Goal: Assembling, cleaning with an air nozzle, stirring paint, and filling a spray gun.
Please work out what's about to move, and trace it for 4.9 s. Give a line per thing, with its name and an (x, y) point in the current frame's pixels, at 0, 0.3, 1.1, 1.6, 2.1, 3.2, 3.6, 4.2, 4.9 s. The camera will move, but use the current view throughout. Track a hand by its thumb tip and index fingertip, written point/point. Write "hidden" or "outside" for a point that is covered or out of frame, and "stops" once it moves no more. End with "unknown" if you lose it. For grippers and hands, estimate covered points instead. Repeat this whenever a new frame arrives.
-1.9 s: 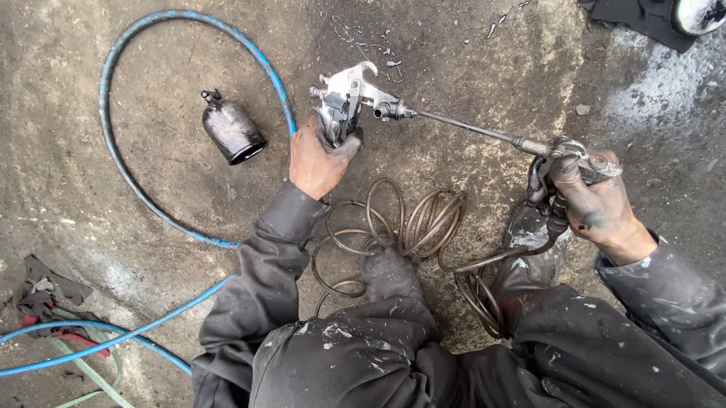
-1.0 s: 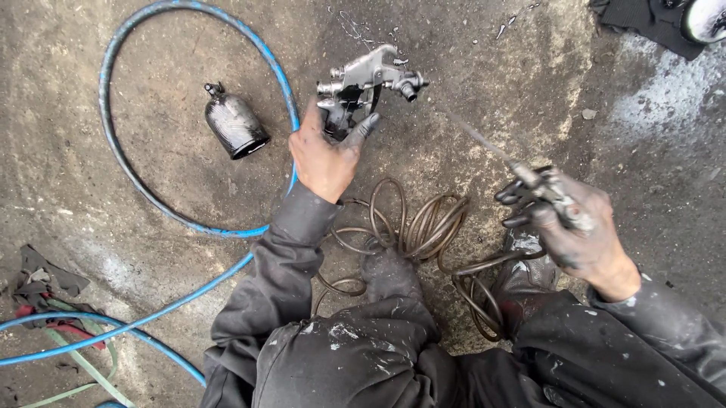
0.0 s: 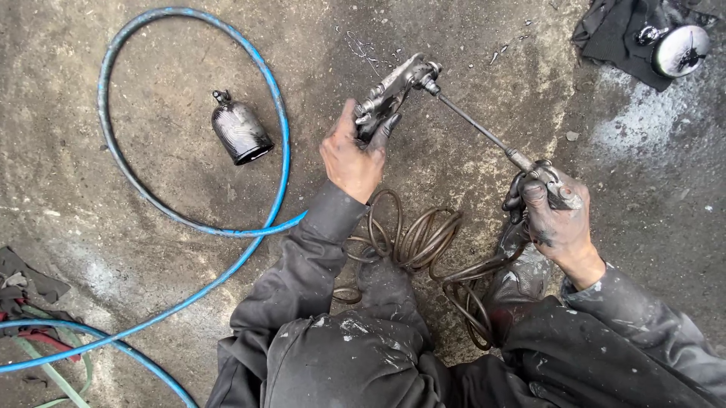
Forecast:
silver spray gun body: (391, 91) (391, 91) (383, 84) (385, 90) (373, 79) (380, 87) (384, 105) (388, 113) (343, 110)
long-nozzle air blow gun: (533, 170) (529, 169) (529, 173) (522, 171) (539, 173) (532, 174) (577, 170) (569, 163) (595, 92)
left hand: (376, 131)/(347, 101) (376, 124)/(348, 100) (380, 123)/(354, 102) (382, 129)/(350, 104) (382, 119)/(362, 106) (388, 130)/(370, 113) (389, 150)/(377, 132) (400, 166)/(375, 130) (358, 149)/(335, 132)
right hand: (523, 184)/(516, 196) (523, 181)/(513, 199) (511, 191)/(516, 206) (509, 191)/(515, 200) (524, 195)/(522, 202) (523, 202)/(509, 181) (597, 201)/(573, 190) (608, 189)/(552, 190) (580, 111)/(598, 83)

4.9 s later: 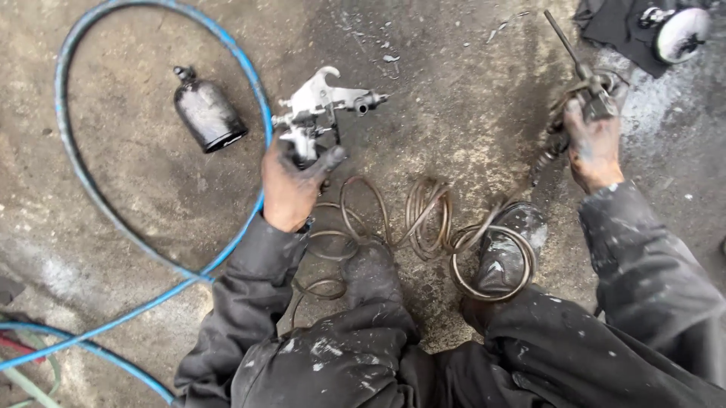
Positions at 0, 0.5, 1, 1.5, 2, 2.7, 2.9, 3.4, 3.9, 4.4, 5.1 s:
silver spray gun body: (318, 104) (339, 116) (287, 134) (302, 165) (284, 159) (450, 97) (473, 117) (480, 128) (490, 143) (488, 172) (469, 133)
long-nozzle air blow gun: (590, 86) (586, 107) (586, 117) stops
paint-stained metal paint cup: (209, 113) (209, 113) (209, 113) (209, 113) (173, 96) (676, 13) (677, 23) (650, 130) (682, 86) (607, 39) (569, 45)
left hand: (337, 150)/(309, 129) (331, 143)/(299, 121) (283, 174)/(280, 159) (286, 195)/(275, 174) (272, 184)/(268, 167) (416, 159)/(407, 148) (428, 176)/(427, 159) (436, 183)/(437, 168) (433, 192)/(450, 170) (435, 203)/(449, 196) (435, 180)/(432, 158)
right hand: (569, 102)/(589, 73) (589, 111)/(582, 104) (596, 124)/(620, 124) (227, 58)/(209, 45) (171, 38)/(172, 38) (528, 112)/(547, 93) (537, 117)/(554, 98) (524, 144)/(561, 110) (535, 126)/(576, 101) (538, 132)/(548, 118) (552, 125)/(527, 128)

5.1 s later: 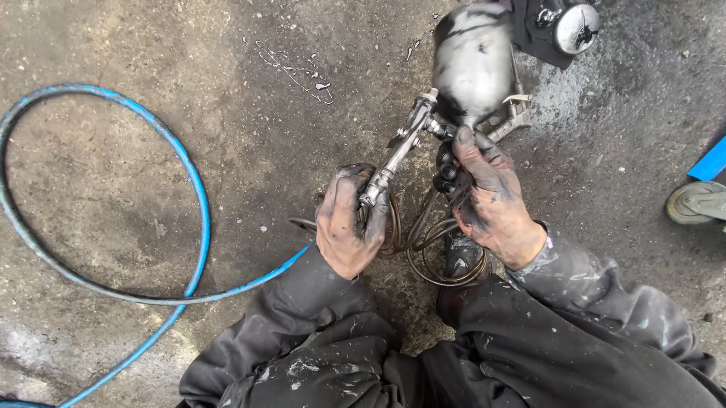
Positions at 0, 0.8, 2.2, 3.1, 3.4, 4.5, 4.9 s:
silver spray gun body: (400, 147) (362, 133) (383, 123) (398, 147) (389, 170) (386, 168) (410, 180)
paint-stained metal paint cup: (473, 62) (482, 74) (425, 138) (443, 162) (425, 193) (441, 202) (413, 159)
left hand: (379, 193)/(372, 173) (350, 182)/(319, 149) (397, 160)/(341, 88) (405, 184)/(383, 154) (398, 208)/(376, 178) (391, 201)/(376, 157) (407, 205)/(398, 161)
right hand: (465, 132)/(449, 136) (459, 141)/(450, 133) (466, 205)/(427, 179) (401, 205)/(424, 203) (427, 215)/(446, 223) (452, 204)/(483, 195) (454, 186)/(467, 165)

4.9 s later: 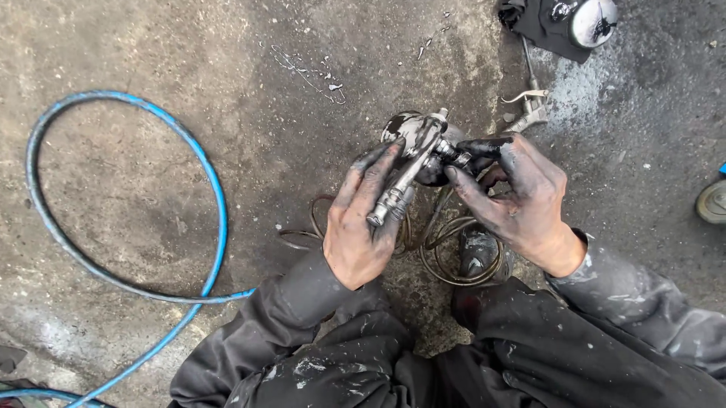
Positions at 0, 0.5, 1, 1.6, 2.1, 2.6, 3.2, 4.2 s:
silver spray gun body: (411, 164) (413, 171) (412, 174) (410, 178) (411, 176) (418, 182) (422, 181) (412, 178)
paint-stained metal paint cup: (415, 145) (423, 155) (423, 155) (427, 159) (426, 163) (437, 190) (424, 166) (435, 176)
left hand: (407, 190)/(397, 145) (404, 201)/(403, 158) (398, 198)/(399, 155) (401, 203)/(398, 160) (403, 202)/(397, 162) (409, 210)/(405, 167) (414, 209)/(409, 168) (407, 199)/(403, 162)
right hand: (457, 172)/(470, 150) (450, 174)/(460, 149) (455, 171)/(463, 152) (435, 176)/(458, 156) (437, 173)/(458, 151) (442, 185)/(458, 154) (446, 178)/(462, 152) (440, 181)/(464, 153)

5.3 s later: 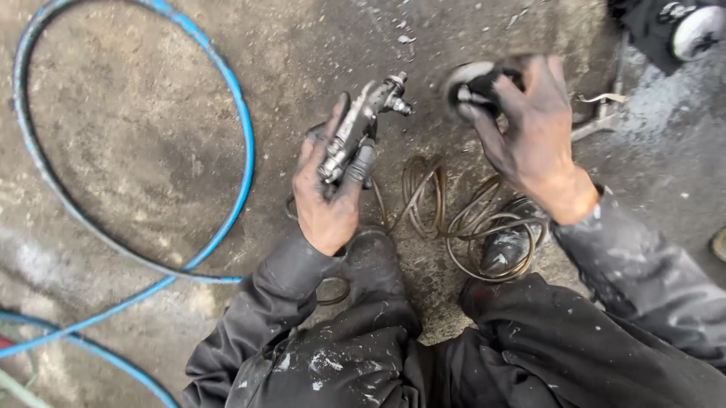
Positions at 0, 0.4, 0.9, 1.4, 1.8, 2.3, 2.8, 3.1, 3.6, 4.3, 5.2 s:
silver spray gun body: (360, 125) (435, 139) (452, 149) (455, 157) (458, 161) (461, 166) (462, 167) (469, 171) (454, 170) stops
paint-stained metal paint cup: (473, 91) (458, 136) (480, 125) (449, 128) (477, 142) (470, 160) (475, 183) (480, 183) (473, 133) (469, 162) (498, 129)
left hand: (370, 158)/(346, 111) (418, 178)/(421, 133) (429, 186)/(444, 141) (432, 194)/(446, 153) (436, 194)/(450, 153) (439, 202)/(453, 160) (448, 199)/(454, 161) (452, 203)/(461, 165) (442, 198)/(453, 161) (443, 194)/(450, 158) (428, 199)/(443, 158)
right hand: (459, 104)/(478, 93) (482, 144)/(498, 125) (489, 152)/(522, 121) (480, 169)/(505, 140) (493, 159)/(508, 139) (493, 165)/(518, 148) (509, 156)/(517, 141) (522, 142)/(519, 135) (477, 175)/(496, 141) (504, 160)/(497, 141) (482, 162)/(510, 145)

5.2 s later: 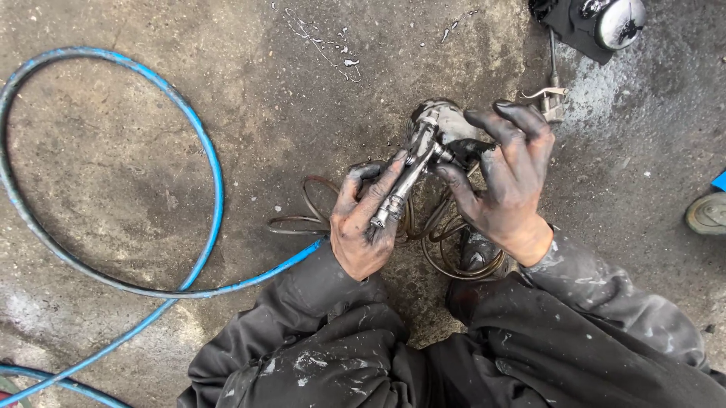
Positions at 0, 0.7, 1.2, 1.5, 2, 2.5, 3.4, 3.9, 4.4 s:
silver spray gun body: (408, 170) (408, 168) (413, 166) (409, 167) (407, 166) (402, 156) (398, 125) (386, 144) (397, 163)
paint-stained metal paint cup: (447, 128) (451, 146) (449, 137) (459, 118) (424, 184) (421, 178) (413, 191) (500, 96) (506, 86)
left hand: (393, 202)/(398, 160) (391, 198)/(396, 159) (390, 205)/(403, 161) (395, 201)/(399, 160) (387, 203)/(395, 159) (390, 190)/(394, 149) (390, 159)/(390, 126) (374, 171)/(369, 152) (384, 210)/(381, 190)
right hand: (437, 161)/(460, 141) (444, 152)/(441, 133) (448, 147)/(451, 146) (442, 166)/(484, 120) (439, 167)/(471, 120) (437, 150)/(464, 133) (409, 195)/(442, 135) (474, 121)/(498, 103) (520, 120)/(541, 126)

